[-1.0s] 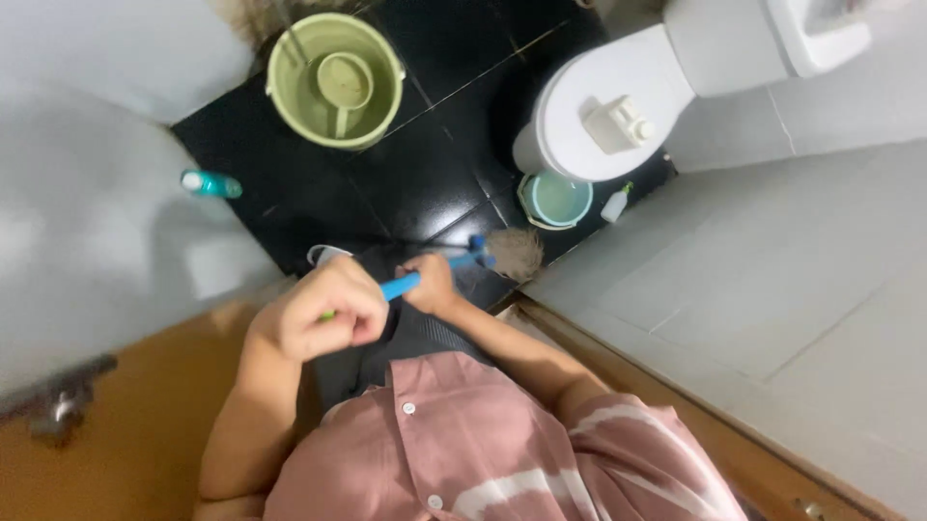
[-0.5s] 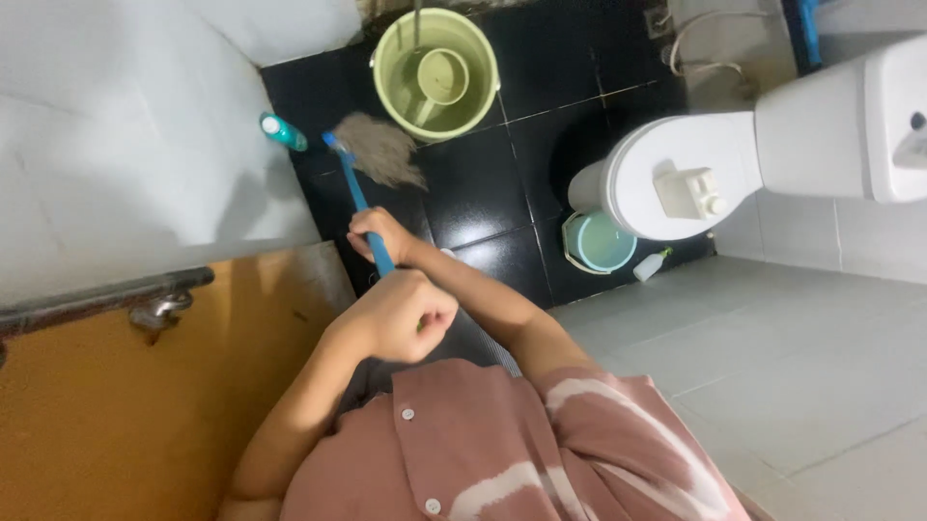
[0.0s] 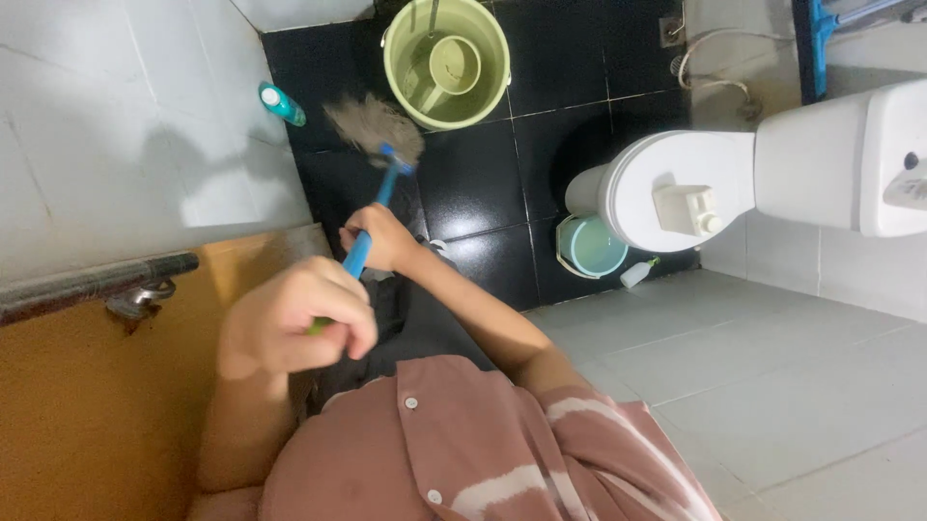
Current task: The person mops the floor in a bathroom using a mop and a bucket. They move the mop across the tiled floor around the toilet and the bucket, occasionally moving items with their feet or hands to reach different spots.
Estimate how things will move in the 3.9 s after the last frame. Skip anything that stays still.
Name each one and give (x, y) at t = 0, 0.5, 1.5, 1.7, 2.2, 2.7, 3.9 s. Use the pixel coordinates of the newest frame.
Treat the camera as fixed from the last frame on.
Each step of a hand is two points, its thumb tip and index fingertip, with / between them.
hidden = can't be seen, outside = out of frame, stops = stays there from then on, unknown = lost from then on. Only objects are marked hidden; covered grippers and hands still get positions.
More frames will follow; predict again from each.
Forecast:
blue-handled string mop: (387, 190) (535, 290) (361, 221) (385, 221) (499, 206) (510, 197) (534, 272)
left hand: (339, 338)/(345, 353) (453, 315)/(451, 317) (480, 353)/(471, 357) (441, 410)/(429, 412) (474, 353)/(466, 352) (463, 292)/(463, 300) (560, 365)/(550, 359)
right hand: (344, 236)/(358, 241) (472, 291)/(478, 292) (366, 266)/(381, 266) (373, 285)/(384, 282) (466, 256)/(472, 255) (466, 220)/(473, 228) (510, 252)/(521, 251)

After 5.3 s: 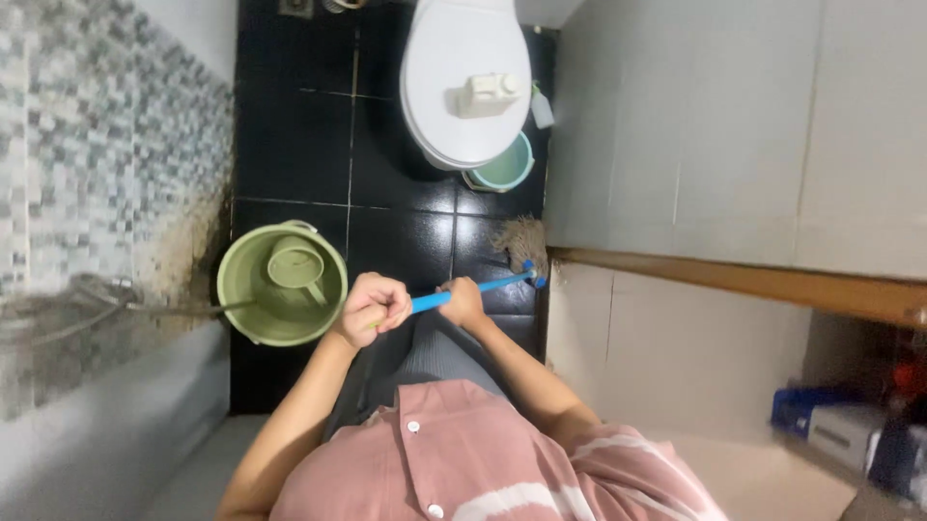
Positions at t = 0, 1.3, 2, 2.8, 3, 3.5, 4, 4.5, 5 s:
blue-handled string mop: (491, 285) (210, 194) (269, 14) (199, 128) (203, 127) (227, 88) (210, 125) (231, 247) (257, 184)
left hand: (385, 316)/(385, 317) (162, 367)/(157, 359) (273, 109)/(271, 105) (191, 168)/(190, 161) (223, 182)/(222, 176) (294, 163)/(292, 164) (250, 230)/(249, 229) (187, 379)/(185, 380) (334, 293)/(327, 292)
right hand: (436, 291)/(439, 294) (232, 278)/(234, 274) (283, 88)/(293, 89) (266, 231)/(270, 219) (280, 225)/(285, 212) (297, 164)/(295, 162) (273, 205)/(275, 197) (282, 312)/(286, 305) (317, 238)/(319, 233)

